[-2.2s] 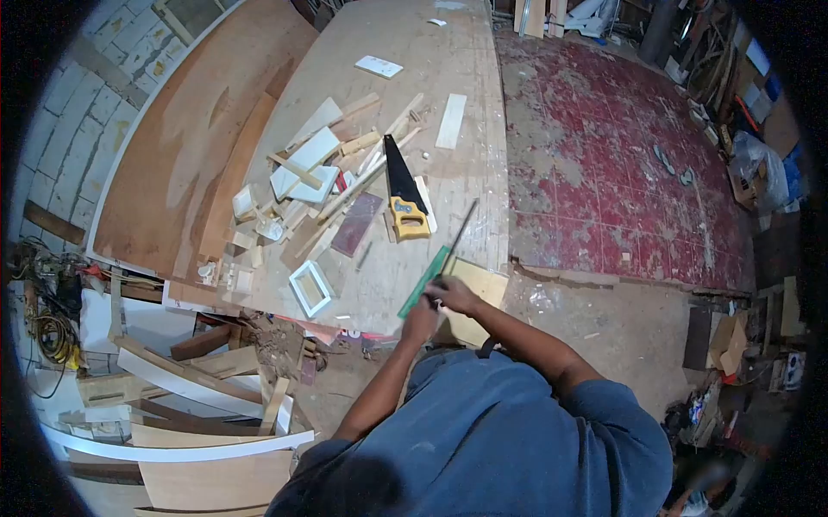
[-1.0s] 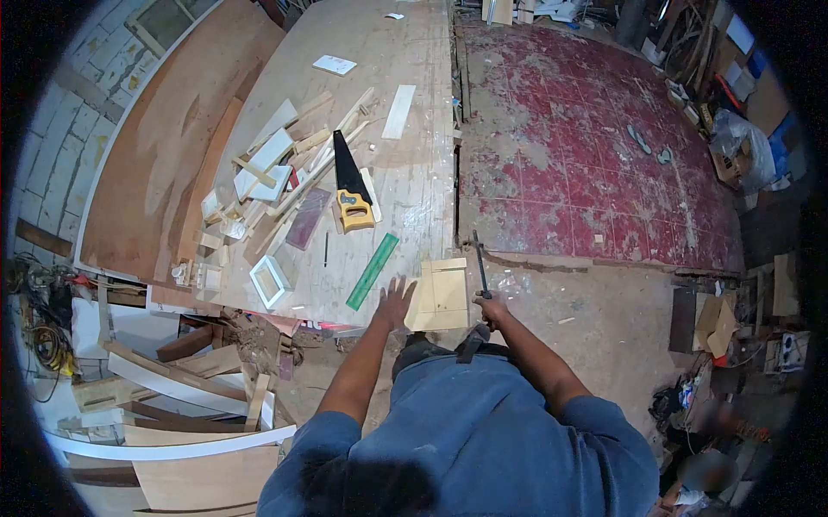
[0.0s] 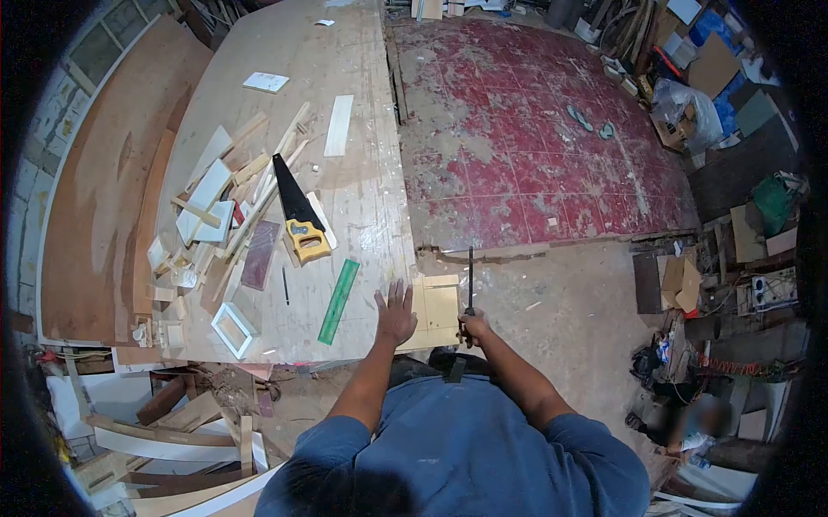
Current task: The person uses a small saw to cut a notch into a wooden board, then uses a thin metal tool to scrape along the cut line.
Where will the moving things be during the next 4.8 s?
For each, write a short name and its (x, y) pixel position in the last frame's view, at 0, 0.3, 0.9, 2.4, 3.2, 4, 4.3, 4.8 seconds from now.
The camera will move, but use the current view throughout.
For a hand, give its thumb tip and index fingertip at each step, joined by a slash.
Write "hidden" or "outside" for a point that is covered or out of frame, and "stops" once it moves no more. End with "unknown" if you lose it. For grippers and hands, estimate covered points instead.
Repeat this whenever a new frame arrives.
small thin hacksaw: (471, 287) (469, 279) (430, 274) (423, 308) (424, 303) (422, 297) (422, 293) (422, 289)
right hand: (457, 315)/(458, 316) (463, 306)/(467, 303) (434, 306)/(439, 293) (424, 340)/(429, 316) (427, 335)/(430, 312) (420, 321)/(427, 304) stops

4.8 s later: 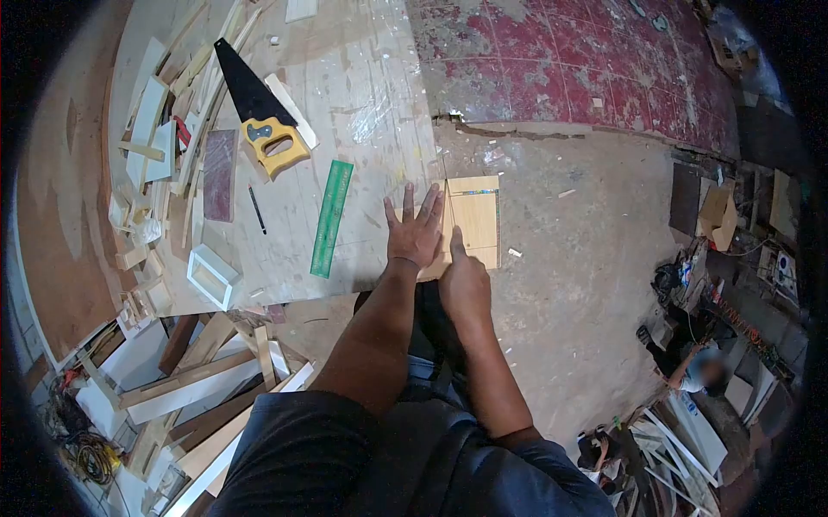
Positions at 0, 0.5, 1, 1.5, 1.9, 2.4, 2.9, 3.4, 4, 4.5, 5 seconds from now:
small thin hacksaw: (452, 211) (451, 202) (451, 200) (455, 212) (457, 213) (450, 200) (450, 200) (450, 199) (447, 191) (447, 197) (450, 197)
right hand: (454, 258)/(461, 228) (447, 234)/(455, 222) (445, 235)/(458, 217) (451, 249)/(461, 228) (457, 253)/(457, 245) (445, 231)/(455, 217) (440, 239)/(454, 209) (447, 240)/(455, 209) (443, 220)/(453, 189) (441, 238)/(451, 209) (444, 233)/(455, 210)

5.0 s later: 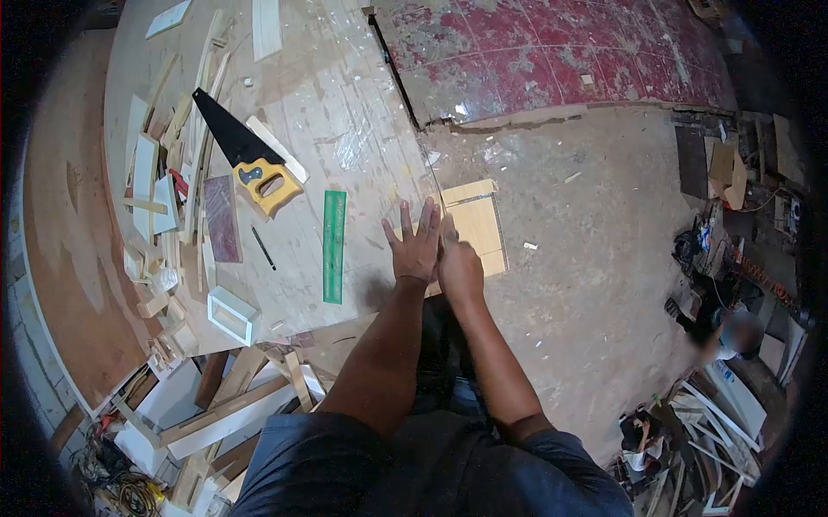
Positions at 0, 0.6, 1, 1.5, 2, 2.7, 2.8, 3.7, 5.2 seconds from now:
small thin hacksaw: (445, 209) (444, 231) (441, 216) (439, 209) (443, 209) (447, 218) (441, 209) (446, 227) (451, 226)
right hand: (444, 247)/(452, 221) (445, 258)/(454, 259) (455, 255)/(461, 253) (448, 236)/(454, 238) (448, 235)/(456, 234) (446, 243)/(458, 235) (446, 241)/(454, 233) (445, 249)/(456, 251) (443, 242)/(454, 244)

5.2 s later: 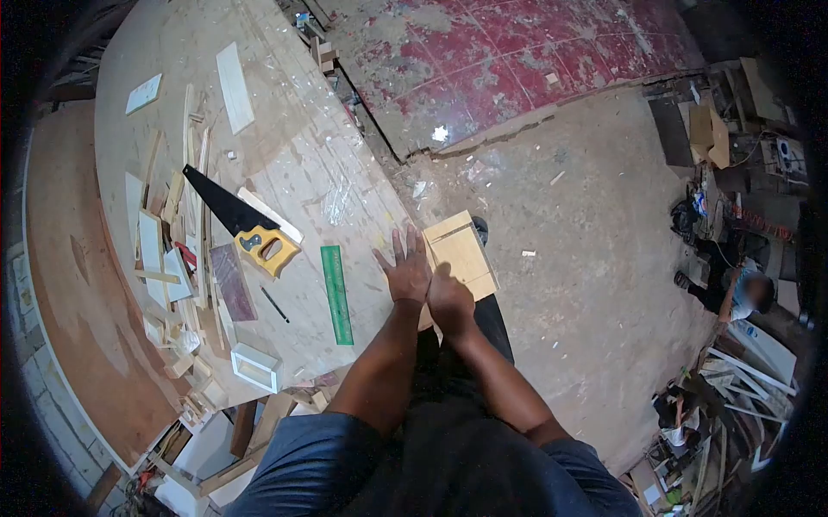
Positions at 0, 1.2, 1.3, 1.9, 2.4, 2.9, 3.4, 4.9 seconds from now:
small thin hacksaw: (436, 261) (441, 275) (443, 279) (441, 284) (438, 279) (437, 271) (436, 264) (440, 282)
right hand: (431, 277)/(442, 277) (448, 314)/(455, 302) (452, 318)/(460, 303) (448, 311)/(459, 304) (443, 303)/(452, 295) (443, 294)/(448, 282) (440, 280)/(448, 266) (442, 300)/(449, 303)

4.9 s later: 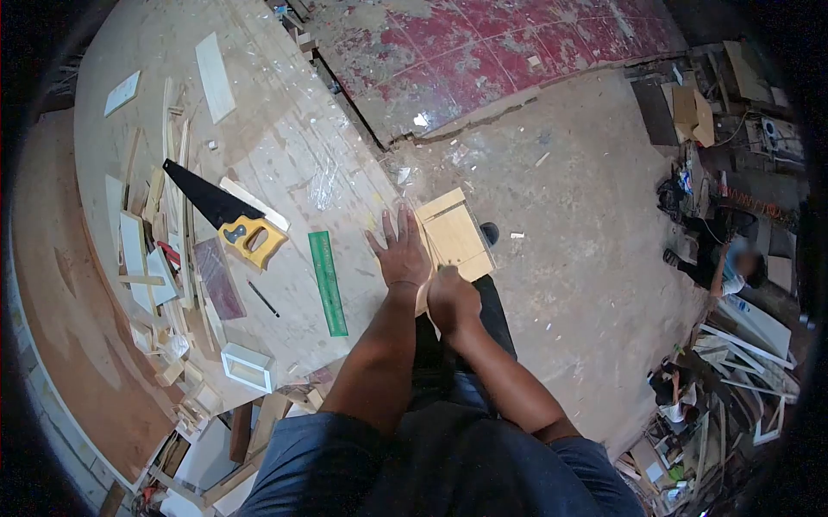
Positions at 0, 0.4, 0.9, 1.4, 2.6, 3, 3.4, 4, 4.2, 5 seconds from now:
small thin hacksaw: (436, 261) (439, 259) (431, 246) (432, 247) (430, 252) (436, 255) (433, 250) (445, 268) (453, 268) (435, 260)
right hand: (439, 279)/(447, 283) (440, 280)/(450, 281) (431, 263)/(440, 264) (432, 264)/(440, 267) (433, 286)/(437, 290) (440, 273)/(444, 274) (430, 271)/(439, 273) (451, 291)/(456, 294) (465, 284)/(469, 286) (435, 294)/(438, 285)

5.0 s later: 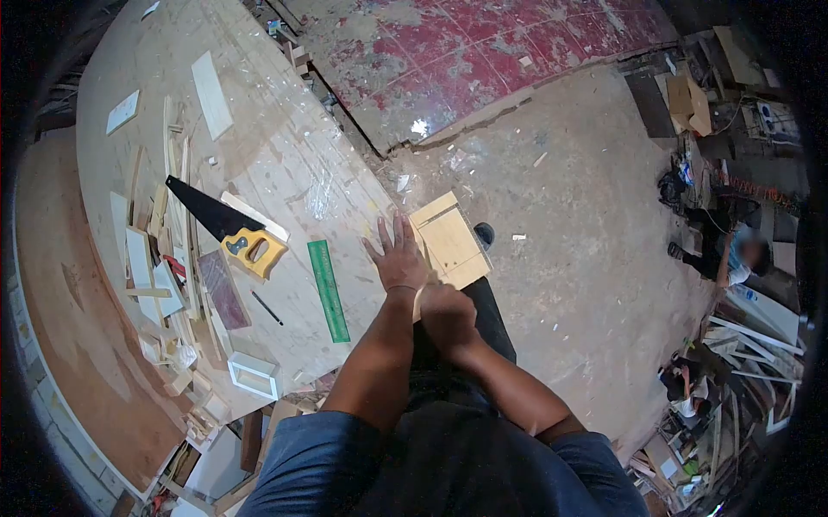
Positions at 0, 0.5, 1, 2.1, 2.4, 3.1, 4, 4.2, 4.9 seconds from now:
small thin hacksaw: (428, 264) (433, 264) (431, 260) (435, 268) (445, 266) (436, 275) (437, 276) (432, 269) (435, 267)
right hand: (430, 297)/(433, 288) (433, 294)/(436, 285) (428, 292)/(432, 287) (437, 295)/(440, 283) (456, 290)/(459, 274) (440, 318)/(446, 305) (443, 299)/(452, 300) (436, 293)/(444, 294) (438, 281)/(446, 285)

